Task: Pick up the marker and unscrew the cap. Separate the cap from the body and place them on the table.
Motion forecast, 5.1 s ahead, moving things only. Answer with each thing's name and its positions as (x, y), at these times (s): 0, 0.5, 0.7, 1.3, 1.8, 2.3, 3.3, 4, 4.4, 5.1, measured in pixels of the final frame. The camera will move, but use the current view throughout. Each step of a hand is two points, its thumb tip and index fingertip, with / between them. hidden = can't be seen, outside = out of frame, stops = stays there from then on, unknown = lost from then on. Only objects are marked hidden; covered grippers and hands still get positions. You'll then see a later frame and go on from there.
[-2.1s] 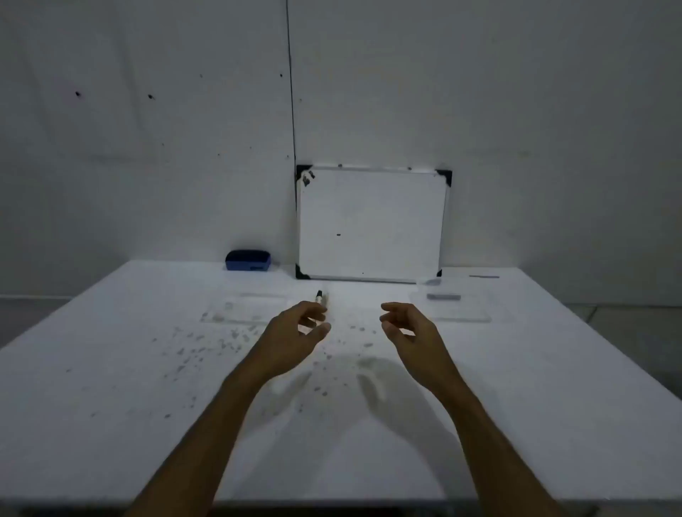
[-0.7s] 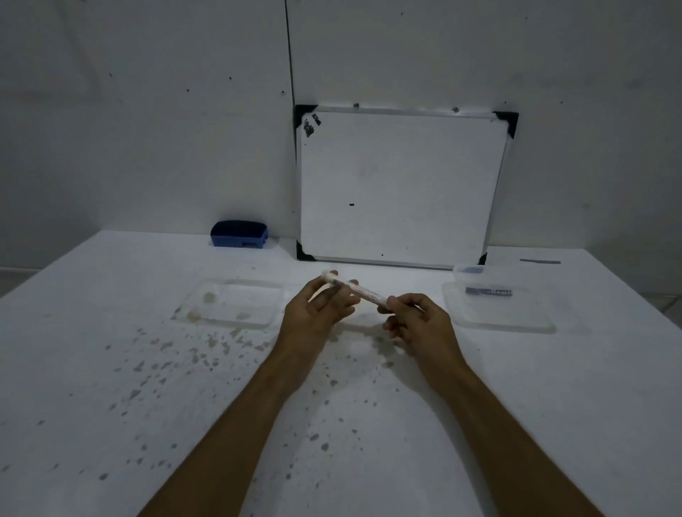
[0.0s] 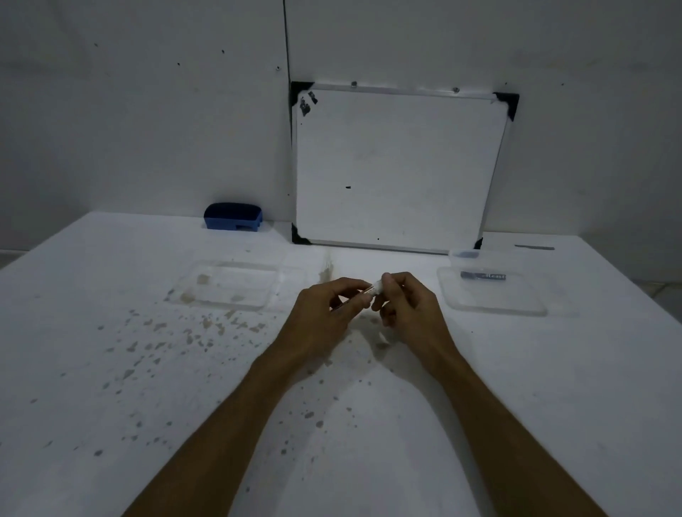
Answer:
white marker with black cap: (368, 293) (369, 301) (365, 303) (363, 312) (356, 317) (356, 321) (335, 314) (352, 302) (384, 281) (350, 284)
small white marker end plug: (377, 287) (380, 297) (377, 299) (380, 306) (378, 313) (383, 316) (383, 290) (373, 307) (368, 316) (368, 316)
left hand: (367, 292)/(373, 283) (371, 300)/(375, 289) (370, 298)/(374, 292) (375, 310)/(379, 303) (370, 309)/(367, 336) (378, 315)/(385, 321) (347, 278)/(360, 270) (331, 269)/(336, 262) (350, 287)/(357, 284) (323, 285)/(356, 277)
right hand: (388, 275)/(377, 291) (383, 276)/(392, 316) (378, 280)/(391, 317) (386, 288)/(394, 316) (385, 288)/(392, 324) (390, 296)/(397, 326) (387, 280)/(386, 293) (376, 286)/(372, 288) (397, 273)/(385, 279) (356, 269)/(356, 273)

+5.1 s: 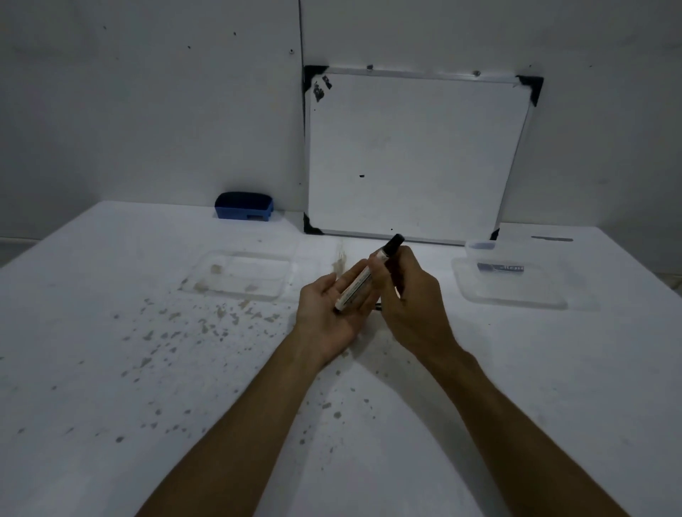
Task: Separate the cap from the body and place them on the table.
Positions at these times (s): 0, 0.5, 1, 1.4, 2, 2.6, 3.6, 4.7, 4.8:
white marker with black cap: (368, 274) (389, 270) (411, 264) (406, 268) (399, 292) (409, 299) stops
black ink cartridge stick: hidden (345, 301) (365, 285) (347, 262) (360, 258) (284, 253) (241, 274) stops
left hand: (338, 275)/(371, 267) (357, 278)/(385, 287) (360, 288)/(366, 288) (331, 263)/(338, 265) (344, 271)/(346, 272) (272, 264)/(271, 254) (300, 272)/(307, 258) (416, 306)/(405, 285) (438, 300)/(428, 277)
right hand: (374, 259)/(373, 263) (405, 249)/(397, 267) (429, 247)/(416, 265) (427, 269)/(423, 273) (410, 299)/(407, 286) (313, 311)/(321, 284) (337, 291)/(322, 281) (442, 308)/(449, 293) (471, 294)/(475, 282)

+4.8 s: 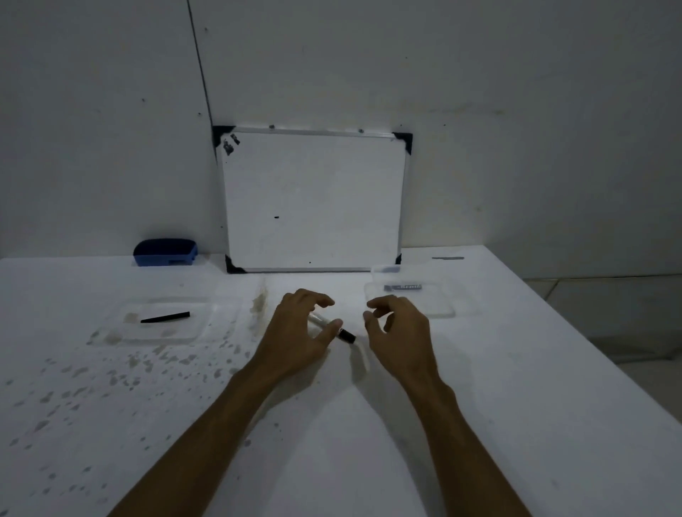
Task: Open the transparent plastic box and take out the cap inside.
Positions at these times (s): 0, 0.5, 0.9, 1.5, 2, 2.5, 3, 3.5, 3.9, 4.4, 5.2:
left hand: (341, 322)/(332, 302) (397, 313)/(373, 256) (401, 314)/(378, 263) (401, 316)/(382, 271) (398, 317)/(379, 273) (399, 315)/(384, 276) stops
right hand: (367, 313)/(370, 302) (396, 282)/(402, 267) (378, 268)/(380, 264) (378, 268)/(381, 272) (369, 253)/(384, 277) (369, 259)/(379, 269) (368, 253)/(386, 270) (386, 284)/(390, 280) (393, 308)/(392, 297) (399, 288)/(402, 279) (452, 288)/(456, 281)

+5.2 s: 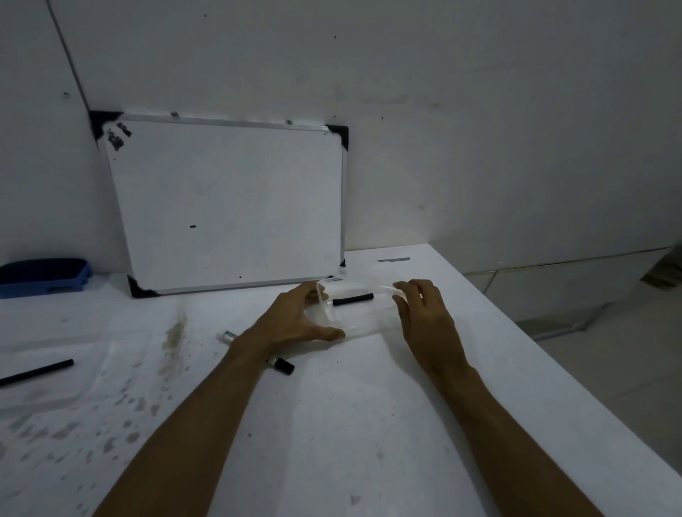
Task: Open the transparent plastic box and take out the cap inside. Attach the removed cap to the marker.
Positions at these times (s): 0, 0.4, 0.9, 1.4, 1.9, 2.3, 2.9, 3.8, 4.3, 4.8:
white marker with black cap: (259, 354) (259, 354) (259, 354) (259, 354) (259, 354) (259, 354) (259, 354) (247, 357) (230, 337) (183, 352)
black ink cartridge stick: (353, 300) (353, 300) (353, 300) (353, 300) (353, 300) (352, 299) (348, 288) (283, 332) (282, 313) (226, 330)
transparent plastic box lid: (368, 292) (369, 285) (376, 279) (429, 288) (433, 296) stops
left hand: (344, 333)/(324, 291) (343, 332)/(326, 290) (342, 334)/(324, 289) (342, 337)/(320, 288) (355, 315)/(326, 266) (355, 313)/(330, 274) (350, 304)/(328, 272) (247, 336)/(233, 344) (227, 305)/(240, 316) (194, 349)/(196, 329)
right hand: (399, 298)/(403, 290) (402, 292)/(406, 289) (416, 293)/(411, 300) (454, 299)/(440, 309) (440, 304)/(460, 295) (365, 292)/(360, 289) (355, 294)/(354, 290) (290, 342)/(287, 339) (298, 322)/(286, 316) (254, 332)/(247, 325)

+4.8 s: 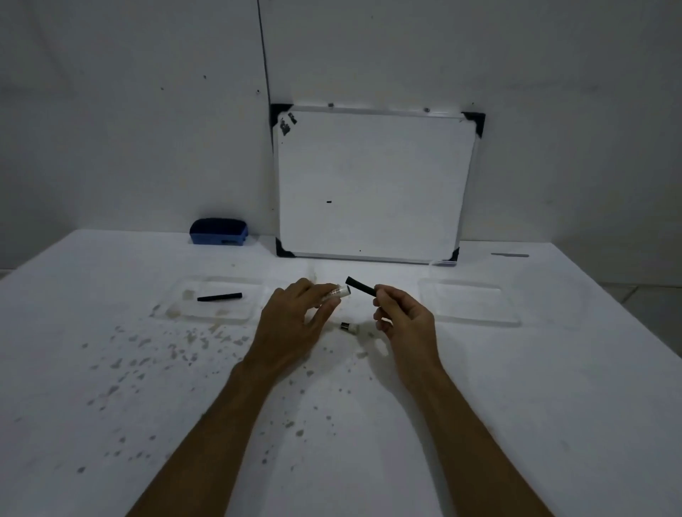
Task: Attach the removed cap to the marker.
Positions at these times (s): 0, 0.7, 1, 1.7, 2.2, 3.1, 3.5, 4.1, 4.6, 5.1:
white marker with black cap: (323, 301) (321, 306) (320, 305) (331, 314) (325, 332) (319, 330) (328, 331) (328, 323) (335, 325) (335, 337)
small white marker end plug: (348, 327) (348, 327) (348, 327) (348, 327) (348, 327) (375, 291) (367, 296) (366, 295) (364, 304) (360, 323)
left hand: (333, 298)/(332, 285) (336, 299)/(342, 286) (333, 299)/(337, 287) (344, 304)/(355, 312) (337, 299)/(357, 314) (336, 303)/(343, 290) (346, 311)/(357, 297) (344, 311)/(353, 292) (344, 315)/(355, 301) (348, 324)/(354, 328)
right hand: (381, 294)/(375, 288) (390, 291)/(381, 288) (387, 296)/(380, 294) (392, 289)/(376, 285) (379, 294)/(363, 297) (380, 293)/(380, 276) (376, 295)/(373, 285) (377, 295)/(374, 283) (374, 300)/(361, 294) (367, 319)/(354, 317)

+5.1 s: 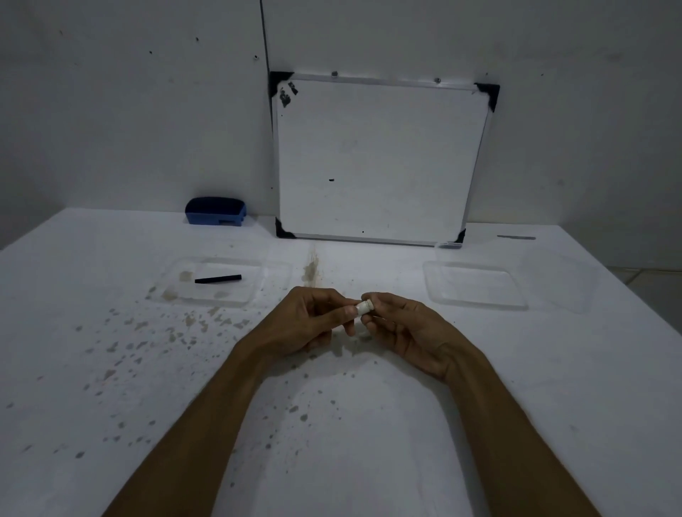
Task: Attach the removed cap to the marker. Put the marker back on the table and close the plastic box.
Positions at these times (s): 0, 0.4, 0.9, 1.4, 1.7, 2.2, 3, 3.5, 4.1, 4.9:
white marker with black cap: (341, 320) (349, 312) (356, 319) (353, 303) (341, 304) (337, 331) stops
small white marker end plug: (367, 306) (381, 286) (386, 286) (366, 289) (352, 295) (366, 301) stops
transparent plastic box lid: (563, 279) (563, 279) (563, 279) (563, 279) (563, 279) (563, 279) (615, 224) (484, 256) (489, 269) (491, 271)
left hand: (354, 307)/(360, 311) (376, 288)/(379, 293) (362, 295)/(380, 301) (360, 295)/(355, 299) (342, 304)/(329, 300) (477, 315)/(417, 269) (453, 270)/(421, 254) (436, 250)/(427, 245) (446, 261)/(438, 255) (449, 260)/(449, 266)
right hand: (374, 302)/(360, 300) (389, 282)/(373, 279) (392, 289)/(387, 284) (387, 304)/(387, 283) (450, 313)/(441, 311) (575, 310)/(583, 296) (659, 261)/(635, 262) (542, 264)/(530, 273) (554, 268)/(546, 277) (551, 279)/(547, 287)

